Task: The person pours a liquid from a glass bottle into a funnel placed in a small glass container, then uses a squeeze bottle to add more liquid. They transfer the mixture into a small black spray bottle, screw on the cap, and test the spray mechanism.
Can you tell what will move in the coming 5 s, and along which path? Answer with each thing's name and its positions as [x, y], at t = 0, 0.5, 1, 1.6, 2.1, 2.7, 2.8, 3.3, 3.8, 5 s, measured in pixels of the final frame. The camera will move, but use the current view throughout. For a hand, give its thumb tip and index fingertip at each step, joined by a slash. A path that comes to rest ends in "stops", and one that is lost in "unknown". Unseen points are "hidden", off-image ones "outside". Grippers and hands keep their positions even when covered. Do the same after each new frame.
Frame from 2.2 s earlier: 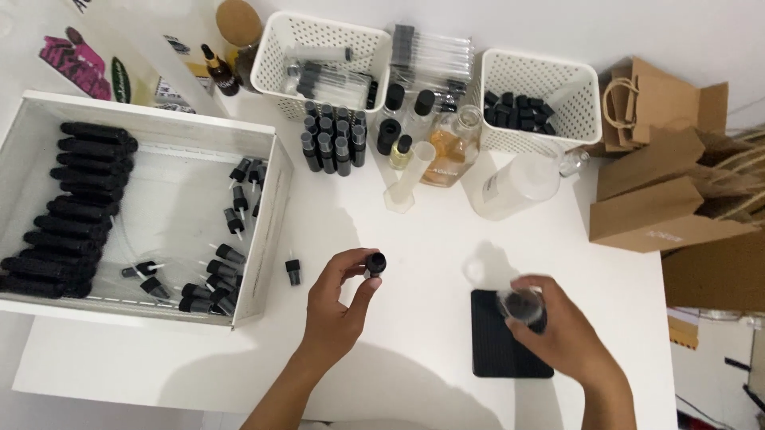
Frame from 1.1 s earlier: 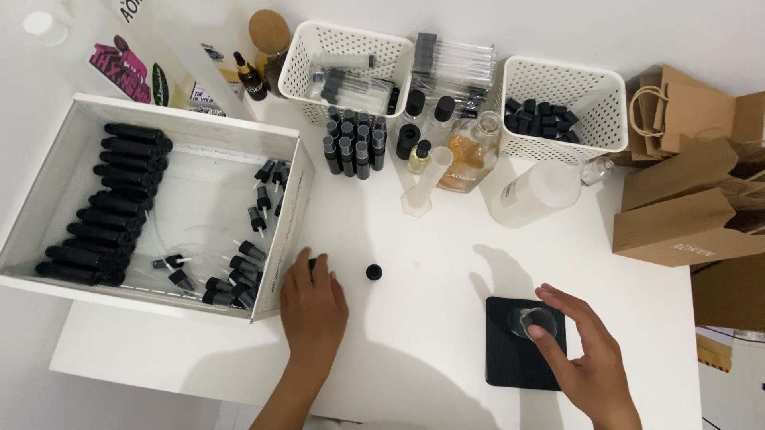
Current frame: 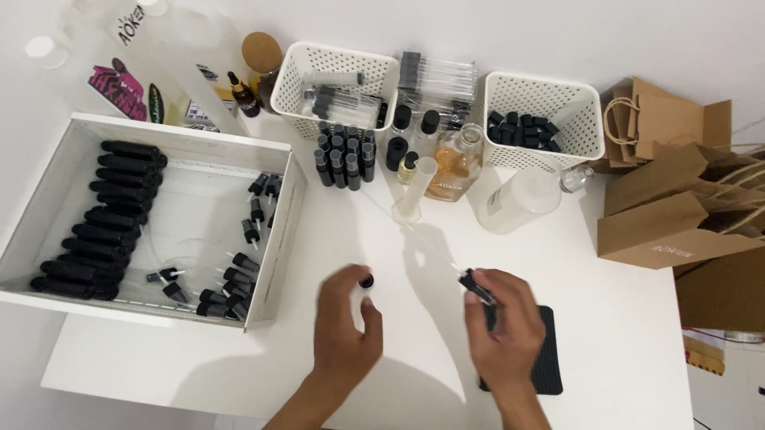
small black spray bottle: [366, 281] [373, 281] [391, 291] [408, 313] [407, 318] [404, 327] [402, 326] [399, 320] [412, 314] [437, 316]
black spray pump with dip tube: [473, 284] [452, 308] [465, 305] [434, 309] [429, 318] [429, 327] [426, 327] [427, 318] [439, 310] [474, 311]
small clear plastic cap: [486, 296] [486, 304] [486, 313] [446, 312] [444, 321] [442, 330] [439, 329] [433, 316] [440, 304] [467, 302]
left hand: [364, 301]/[364, 272] [375, 291]/[373, 268] [387, 300]/[391, 272] [405, 321]/[418, 296] [407, 327]/[421, 303] [406, 333]/[420, 303] [416, 332]/[418, 303] [415, 326]/[421, 318] [425, 318]/[431, 311] [439, 323]/[445, 304]
right hand: [476, 291]/[477, 276] [459, 317]/[451, 308] [480, 317]/[457, 311] [444, 320]/[431, 297] [437, 303]/[454, 328] [418, 319]/[448, 339] [413, 318]/[439, 339] [428, 326]/[421, 306] [444, 315]/[435, 285] [457, 315]/[440, 302]

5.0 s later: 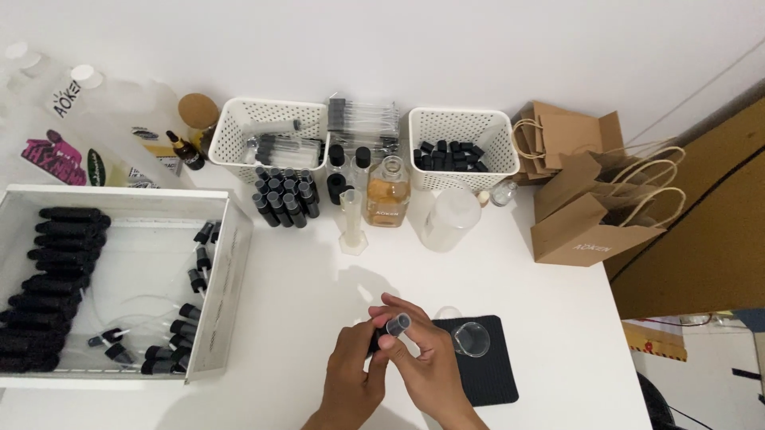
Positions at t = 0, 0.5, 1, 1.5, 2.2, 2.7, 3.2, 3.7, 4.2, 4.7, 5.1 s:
small black spray bottle: [378, 340] [328, 343] [311, 365] [335, 358] [303, 325] [318, 313] [355, 329] [406, 319] [411, 329] stops
black spray pump with dip tube: [392, 328] [337, 335] [322, 353] [344, 340] [306, 300] [319, 274] [366, 295] [411, 288] [420, 299] stops
small clear plastic cap: [399, 322] [342, 330] [315, 341] [345, 331] [415, 298] hidden hidden hidden hidden hidden hidden
left hand: [381, 348]/[385, 328] [324, 341]/[329, 324] [326, 376]/[338, 383] [340, 367]/[358, 329] [307, 331]/[328, 318] [305, 298]/[326, 291] [344, 311]/[369, 313] [255, 275]/[282, 265] [211, 273]/[231, 232] [208, 278]/[230, 235] [197, 284]/[224, 236]
right hand: [381, 335]/[370, 326] [318, 343]/[317, 327] [297, 362]/[290, 362] [345, 339]/[324, 338] [413, 303]/[403, 279] [373, 338]/[390, 311] [355, 314]/[358, 284] [408, 297]/[409, 276] [410, 313]/[419, 287] [414, 308]/[423, 284] [416, 312]/[420, 290]

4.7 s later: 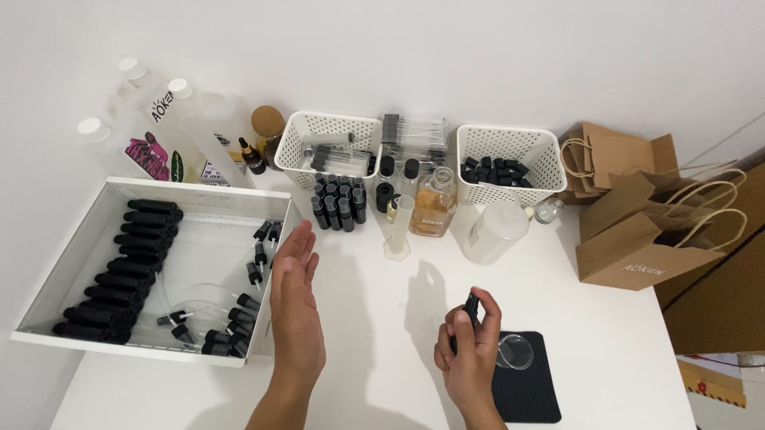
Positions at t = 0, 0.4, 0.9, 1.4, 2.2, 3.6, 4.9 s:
small black spray bottle: [461, 331] [462, 335] [459, 333] [450, 339] [414, 333] [378, 327] [392, 346]
black spray pump with dip tube: [472, 303] [471, 307] [465, 305] [455, 300] [411, 306] [398, 304] [399, 313]
small clear plastic cap: hidden hidden hidden hidden hidden [437, 304] [400, 305]
left hand: [287, 261]/[303, 227] [282, 264]/[300, 227] [304, 277]/[335, 242] [380, 315]/[397, 317] [417, 323]/[417, 300] [386, 328]/[392, 305] [396, 313]/[409, 320]
right hand: [461, 314]/[470, 291] [463, 317]/[467, 296] [459, 319]/[463, 290] [458, 311]/[453, 281] [437, 325]/[442, 289] [440, 308]/[445, 297] [377, 377]/[408, 292]

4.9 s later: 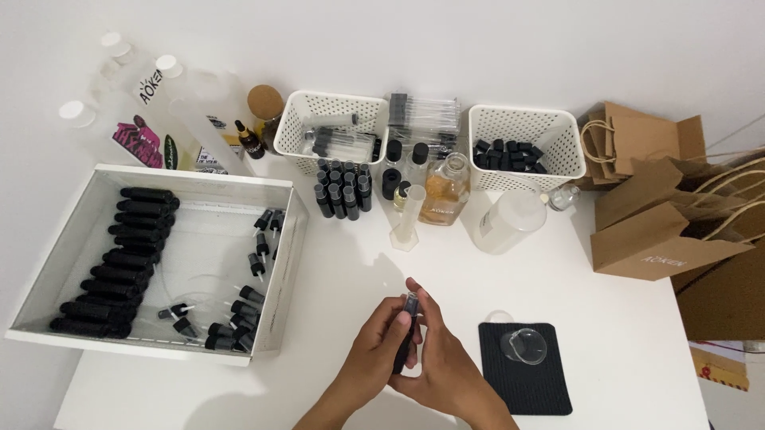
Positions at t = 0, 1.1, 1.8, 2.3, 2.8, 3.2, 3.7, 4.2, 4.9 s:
small black spray bottle: [403, 345] [370, 271] [365, 213] stops
black spray pump with dip tube: [410, 311] [376, 267] [367, 207] stops
small clear plastic cap: [411, 302] [379, 264] [369, 205] [366, 199] stops
left hand: [407, 313]/[420, 319] [383, 275]/[383, 264] [370, 215]/[366, 200] [365, 212]/[360, 193] [365, 214]/[358, 189] [378, 233]/[381, 245] [412, 255]/[399, 229] [403, 252]/[397, 234] [397, 256]/[393, 240]
right hand: [387, 376]/[420, 290] [407, 361]/[443, 299] [423, 344]/[433, 309] [423, 345]/[430, 311] [423, 346]/[428, 312] [428, 343]/[432, 312] [443, 263]/[466, 234] [438, 216]/[477, 167] [422, 214]/[471, 180]

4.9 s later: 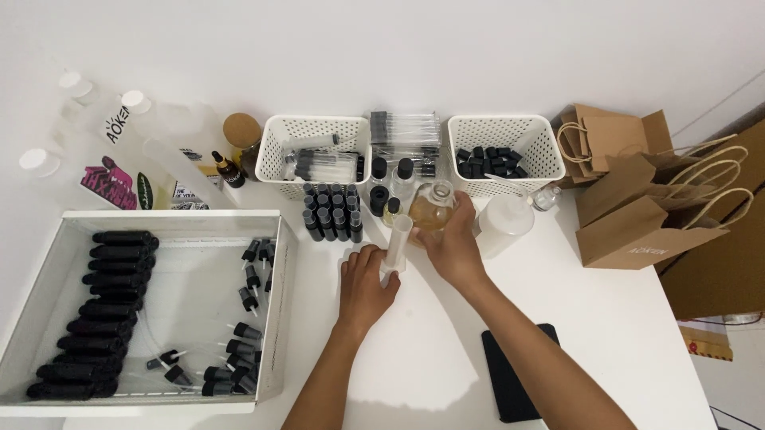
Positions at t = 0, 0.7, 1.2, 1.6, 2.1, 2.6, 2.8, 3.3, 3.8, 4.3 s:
small black spray bottle: [356, 231] [356, 231] [357, 244] [384, 299] [417, 354] [465, 350] [462, 352] [407, 339] [348, 248] [354, 233]
black spray pump with dip tube: [355, 221] [355, 221] [358, 238] [364, 283] [424, 325] [495, 333] [490, 337] [411, 334] [348, 238] [353, 225]
small clear plastic cap: [355, 216] [355, 216] [358, 235] [358, 279] [426, 316] [504, 328] [498, 334] [414, 332] [347, 233] [353, 222]
glass bottle of amber liquid: [432, 211] [430, 240] [431, 246] stops
left hand: [392, 273]/[387, 257] [378, 271]/[377, 249] [363, 238]/[355, 227] [366, 288]/[362, 275] [400, 341]/[407, 303] [367, 342]/[375, 324] [367, 343]/[377, 327] [403, 349]/[403, 328] [352, 261]/[345, 245] [361, 244]/[349, 244]
right hand: [414, 230]/[459, 191] [408, 258]/[463, 237] [418, 274]/[476, 244] [406, 322]/[405, 287] [446, 308]/[419, 356] [512, 318]/[494, 363] [502, 323]/[487, 366] [435, 325]/[401, 339] [456, 326]/[425, 302] [457, 327]/[422, 312]

